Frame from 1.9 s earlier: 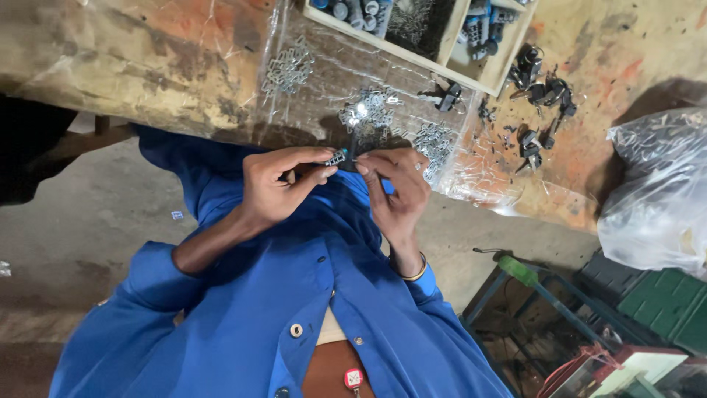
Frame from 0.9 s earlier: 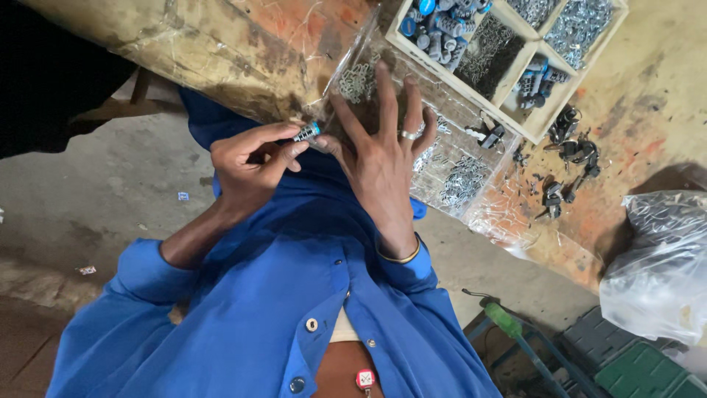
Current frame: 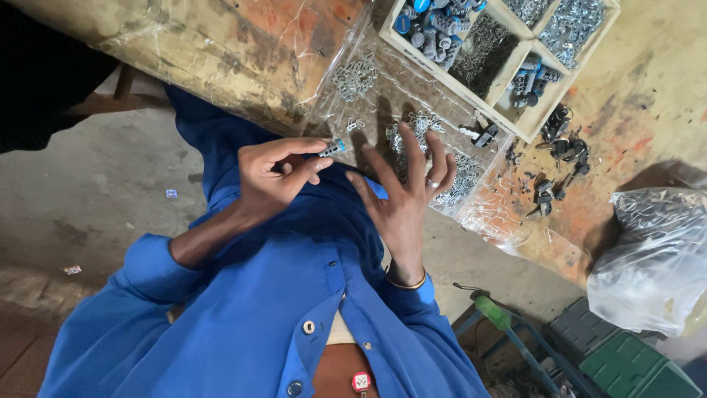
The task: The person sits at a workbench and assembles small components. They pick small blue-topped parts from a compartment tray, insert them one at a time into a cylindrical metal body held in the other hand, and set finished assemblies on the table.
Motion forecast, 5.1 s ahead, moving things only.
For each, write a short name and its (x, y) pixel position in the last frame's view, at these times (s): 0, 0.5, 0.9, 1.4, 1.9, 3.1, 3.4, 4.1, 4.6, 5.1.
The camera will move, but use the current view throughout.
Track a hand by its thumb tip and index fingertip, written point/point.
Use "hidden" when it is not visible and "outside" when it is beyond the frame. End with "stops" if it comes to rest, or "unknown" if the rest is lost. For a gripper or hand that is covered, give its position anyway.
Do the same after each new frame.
blue-capped lock cylinder: (331, 149) (347, 150) (346, 149) (350, 154) (360, 158) (402, 175) (399, 174) (399, 172) stops
left hand: (323, 162)/(321, 149) (337, 162)/(336, 147) (338, 162)/(336, 146) (338, 163)/(338, 151) (351, 169)/(350, 155) (389, 184)/(393, 171) (388, 185)/(392, 170) (389, 182)/(391, 169) (387, 180)/(391, 166) (386, 179)/(386, 165)
right hand: (350, 179)/(368, 156) (369, 163)/(375, 158) (367, 155)/(372, 154) (355, 163)/(367, 157) (381, 189)/(378, 177) (407, 188)/(433, 176) (406, 185)/(433, 172) (439, 176)/(459, 164) (429, 193)/(458, 176) (426, 200)/(433, 201)

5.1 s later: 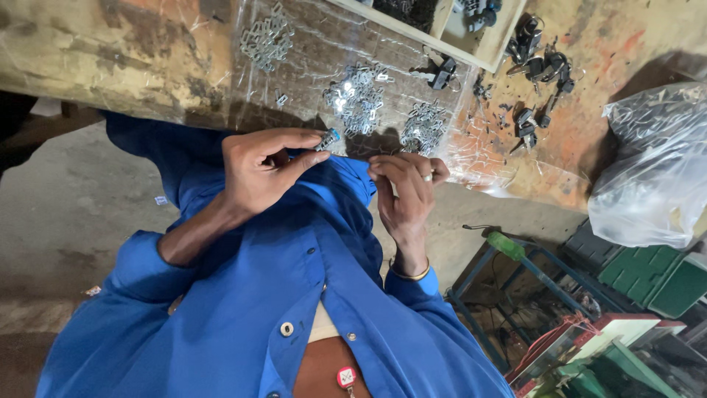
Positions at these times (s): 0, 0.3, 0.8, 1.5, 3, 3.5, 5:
blue-capped lock cylinder: (327, 140) (324, 141) (325, 140) (312, 141) (275, 127) (257, 122) (307, 158)
left hand: (319, 154)/(314, 139) (320, 154)/(313, 137) (316, 157)/(312, 138) (301, 155)/(300, 143) (264, 144)/(261, 132) (254, 137)/(241, 120) (298, 174)/(302, 162)
right hand: (371, 166)/(375, 167) (347, 151)/(346, 142) (337, 151)/(343, 139) (317, 156)/(327, 148) (279, 148)/(279, 143) (280, 161)/(282, 153) (302, 180)/(313, 157)

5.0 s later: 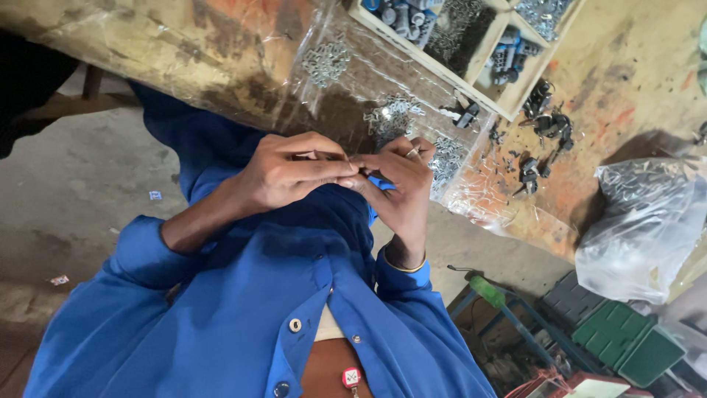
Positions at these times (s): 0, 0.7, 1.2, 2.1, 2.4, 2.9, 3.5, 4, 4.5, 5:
blue-capped lock cylinder: (351, 165) (347, 153) (350, 158) (521, 171) (523, 162) (526, 162) (524, 168) stops
blue-capped lock cylinder: hidden hidden hidden hidden hidden hidden hidden (523, 72) (479, 39) outside
black-headed key set: (465, 115) (470, 165) (387, 173) (536, 178) hidden hidden hidden hidden hidden hidden
black-headed key set: (528, 175) (528, 175) (528, 175) (533, 178) (534, 179) (550, 181) (551, 176) (459, 128) (460, 117) (459, 103)
left hand: (340, 178)/(349, 167) (356, 156)/(362, 142) (357, 164)/(360, 151) (371, 187)/(384, 163) (430, 139)/(445, 119) (501, 73)/(502, 63) (493, 62)/(498, 64) (508, 74)/(512, 57) (473, 48)/(489, 29) (465, 12)/outside
right hand: (342, 184)/(354, 165) (472, 164)/(469, 152) (367, 174)/(378, 158) (528, 179)/(558, 169) (525, 176)/(542, 175) (550, 178)/(564, 181) (567, 167)/(561, 167) (460, 136)/(471, 122) (482, 108)/(495, 95) (461, 35)/(476, 18)

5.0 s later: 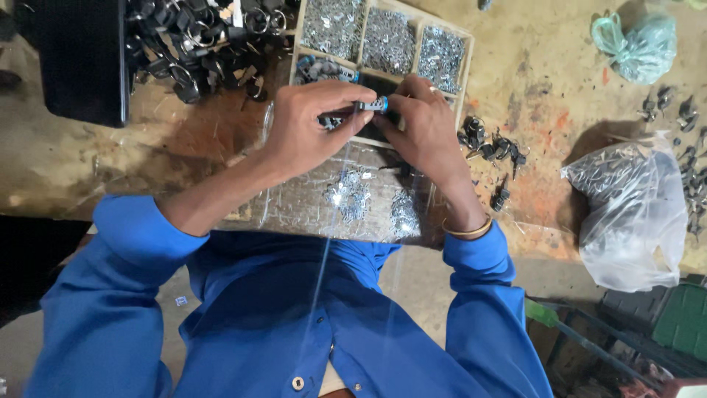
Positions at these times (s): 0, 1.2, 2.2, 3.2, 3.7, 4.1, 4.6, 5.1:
left hand: (367, 116)/(371, 96) (375, 107)/(383, 91) (371, 112)/(375, 98) (369, 114)/(375, 105) (373, 115)/(375, 103) (371, 112)/(372, 100) (371, 109)/(373, 91) (365, 100)/(370, 86)
right hand: (382, 121)/(388, 107) (404, 97)/(407, 91) (402, 98)/(406, 87) (396, 112)/(399, 101) (388, 107)/(386, 100) (383, 109)/(384, 98) (399, 100)/(395, 87) (401, 95)/(396, 85)

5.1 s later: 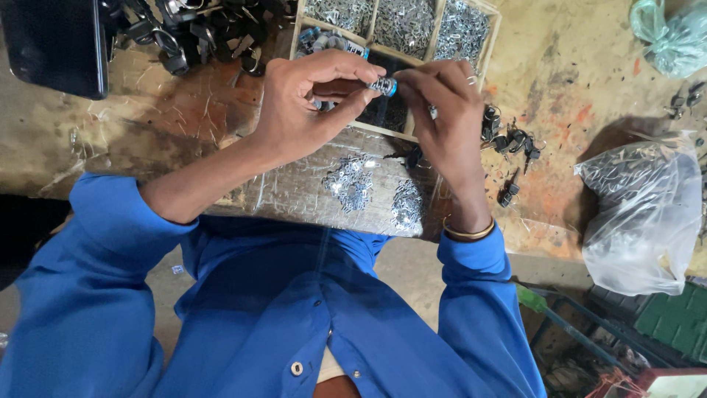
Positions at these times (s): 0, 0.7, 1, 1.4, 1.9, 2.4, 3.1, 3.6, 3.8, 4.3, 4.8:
blue-capped lock cylinder: (382, 86) (388, 95) (383, 95) (376, 94) (383, 98) stops
left hand: (367, 93)/(373, 77) (371, 100)/(379, 89) (371, 101)/(379, 84) (370, 100)/(376, 80) (371, 102)/(377, 87) (372, 104)/(376, 87) (372, 105)/(374, 94) stops
right hand: (408, 87)/(404, 75) (398, 101)/(401, 85) (395, 94)/(393, 80) (389, 99)/(388, 82) (401, 101)/(404, 88) (401, 92)/(405, 86) (390, 105)/(390, 91) (398, 107)/(399, 89) (396, 104)/(397, 89) (402, 90)/(415, 84) (398, 101)/(394, 89)

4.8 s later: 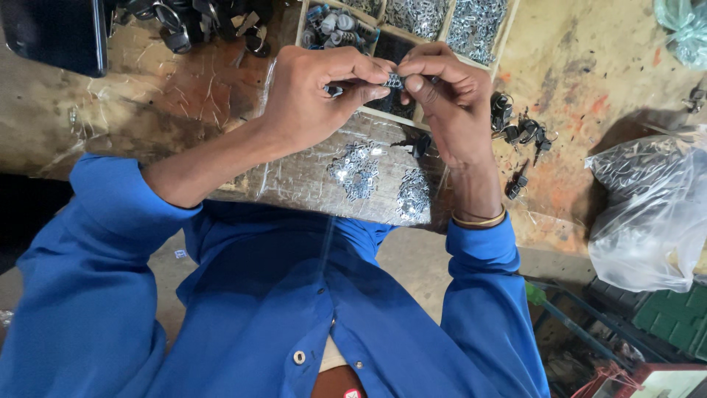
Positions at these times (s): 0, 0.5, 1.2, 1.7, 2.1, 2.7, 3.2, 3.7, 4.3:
blue-capped lock cylinder: (392, 81) (393, 82) (394, 84) (383, 96) (326, 201) (322, 223) (322, 221) (328, 219) (321, 221)
left hand: (381, 87)/(380, 75) (381, 85)/(384, 76) (379, 84)/(379, 76) (370, 104)/(370, 91) (317, 206)/(316, 193) (315, 233)/(312, 220) (319, 230)/(313, 219) (318, 231)/(317, 222) (315, 233)/(310, 221)
right hand: (408, 83)/(404, 70) (406, 87)/(401, 70) (461, 97)/(472, 86) (417, 185)/(423, 172) (367, 241)/(386, 218) (372, 244)/(371, 242) (343, 231)/(345, 223) (335, 231)/(346, 221) (334, 239)/(348, 212)

